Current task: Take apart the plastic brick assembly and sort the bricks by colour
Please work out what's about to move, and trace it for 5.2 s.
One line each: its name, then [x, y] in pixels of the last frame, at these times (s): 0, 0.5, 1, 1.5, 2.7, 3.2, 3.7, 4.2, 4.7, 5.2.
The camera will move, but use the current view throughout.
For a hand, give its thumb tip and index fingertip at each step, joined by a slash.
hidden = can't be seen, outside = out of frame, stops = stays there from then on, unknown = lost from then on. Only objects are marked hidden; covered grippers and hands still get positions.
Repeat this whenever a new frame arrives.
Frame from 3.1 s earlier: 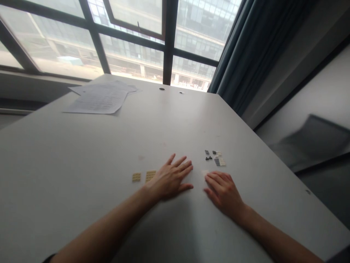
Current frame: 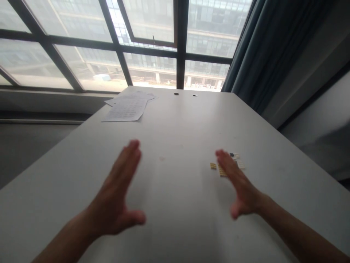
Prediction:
pile of mixed plastic bricks: [233, 159] [233, 159] [233, 159] [209, 166] [127, 179] [128, 178] [128, 178] [123, 175] [127, 169] [132, 167]
right hand: [236, 207]/[217, 157] [206, 245]/[186, 194] [218, 211]/[208, 181] [214, 186]/[204, 157] [134, 177]/[137, 157] unknown

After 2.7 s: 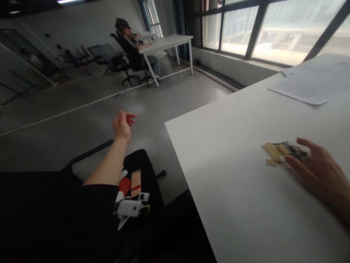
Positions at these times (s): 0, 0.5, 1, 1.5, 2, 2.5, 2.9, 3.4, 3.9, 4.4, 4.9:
pile of mixed plastic bricks: [283, 152] [281, 151] [278, 150] [291, 147] [294, 144] [299, 146] [299, 145] outside outside [326, 143] outside
left hand: [129, 113]/[136, 114] [138, 170]/[136, 171] [129, 146]/[131, 146] [261, 158]/[269, 126] [279, 159]/[294, 133] [281, 161]/[296, 134] [288, 150]/[294, 132] outside [308, 256]/outside [274, 150]/[295, 125] outside

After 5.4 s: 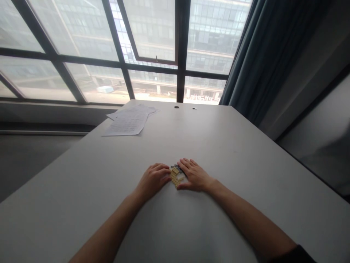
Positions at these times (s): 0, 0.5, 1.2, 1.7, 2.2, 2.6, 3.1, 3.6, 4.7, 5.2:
pile of mixed plastic bricks: [177, 175] [177, 170] [181, 168] stops
long tan brick: hidden hidden [181, 174] [183, 182] [181, 184] [180, 185] [168, 188] [163, 192] stops
long tan brick: hidden hidden hidden hidden hidden hidden hidden hidden [173, 174] [177, 186]
left hand: [170, 177]/[171, 174] [170, 173]/[172, 169] [175, 178]/[171, 170] [181, 190]/[180, 178] [180, 190]/[180, 177] [182, 194]/[182, 177] [170, 195]/[169, 181] [163, 201]/[165, 183] [165, 199]/[166, 182] [169, 191]/[171, 186]
right hand: [177, 189]/[178, 162] [178, 182]/[178, 163] [189, 177]/[187, 169] [181, 189]/[180, 183] [183, 185]/[183, 182] [181, 188]/[177, 185] [183, 186]/[182, 180] [182, 180]/[174, 168] [176, 181]/[170, 174] [184, 184]/[173, 187]

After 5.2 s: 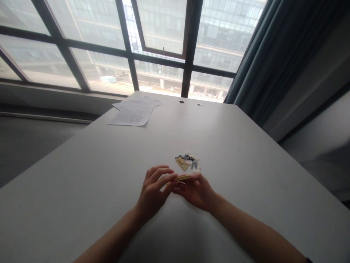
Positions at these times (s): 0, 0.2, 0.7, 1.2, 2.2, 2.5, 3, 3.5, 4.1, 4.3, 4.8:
long tan brick: [183, 178] [183, 179] [175, 184] [172, 183] stops
thin tan brick: hidden hidden hidden hidden hidden hidden [176, 161] [177, 162] [174, 164] [172, 165] [179, 169]
left hand: [175, 182]/[177, 177] [173, 182]/[175, 177] [166, 192]/[169, 176] [168, 190]/[170, 177] [167, 188]/[170, 174] [167, 188]/[170, 174] [167, 188]/[170, 174] [167, 189]/[169, 175] [167, 188]/[170, 174] [167, 186]/[169, 171] [174, 178]/[175, 168]
right hand: [190, 176]/[179, 178] [187, 176]/[177, 182] [176, 191]/[174, 179] [173, 191]/[171, 177] [181, 166]/[176, 162] [180, 168]/[174, 159] [181, 167]/[173, 157] [180, 167]/[172, 161] [175, 171]/[171, 161] [173, 171]/[169, 162] [184, 171]/[174, 170]

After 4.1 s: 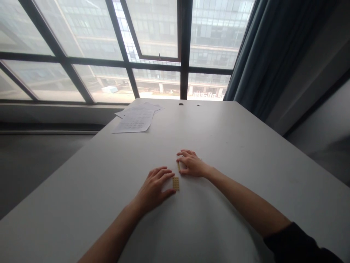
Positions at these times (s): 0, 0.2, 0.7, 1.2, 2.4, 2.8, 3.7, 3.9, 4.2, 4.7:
thin tan brick: [179, 166] [176, 167] [183, 171] [182, 180] [183, 182] stops
tan brick plate: hidden hidden hidden hidden hidden hidden [185, 162] [185, 161] [183, 161] [178, 180]
left hand: [174, 189]/[175, 175] [174, 188]/[174, 173] [178, 179]/[179, 169] [178, 179]/[179, 180] [175, 192]/[174, 173] [174, 192]/[174, 177] [175, 191]/[175, 174] [175, 189]/[175, 174] [175, 187]/[176, 174] [178, 184]/[180, 175]
right hand: [180, 172]/[176, 163] [177, 172]/[173, 164] [188, 171]/[178, 171] [185, 182]/[182, 180] [180, 192]/[180, 176] [183, 192]/[181, 175] [188, 171]/[186, 161] [185, 166]/[184, 160] [185, 164]/[183, 161] [177, 183]/[176, 175]

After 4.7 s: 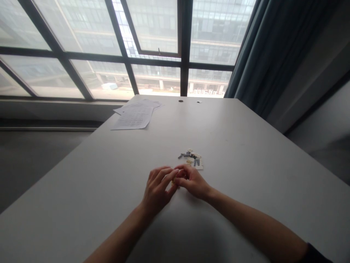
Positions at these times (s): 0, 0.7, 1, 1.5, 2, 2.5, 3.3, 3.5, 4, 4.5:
tan brick plate: [177, 178] [177, 180] [177, 177] [181, 173] [188, 175] [195, 175] hidden hidden hidden hidden
left hand: [176, 181]/[178, 172] [177, 182]/[177, 179] [177, 182]/[178, 178] [175, 180]/[176, 175] [175, 180]/[176, 179] stops
right hand: [175, 180]/[174, 172] [175, 188]/[173, 174] [177, 184]/[177, 174] [181, 177]/[182, 169] [190, 177]/[185, 172] [196, 176]/[194, 172] [189, 166]/[188, 167] [188, 167]/[187, 167] [188, 168]/[187, 169] [187, 167]/[185, 165]

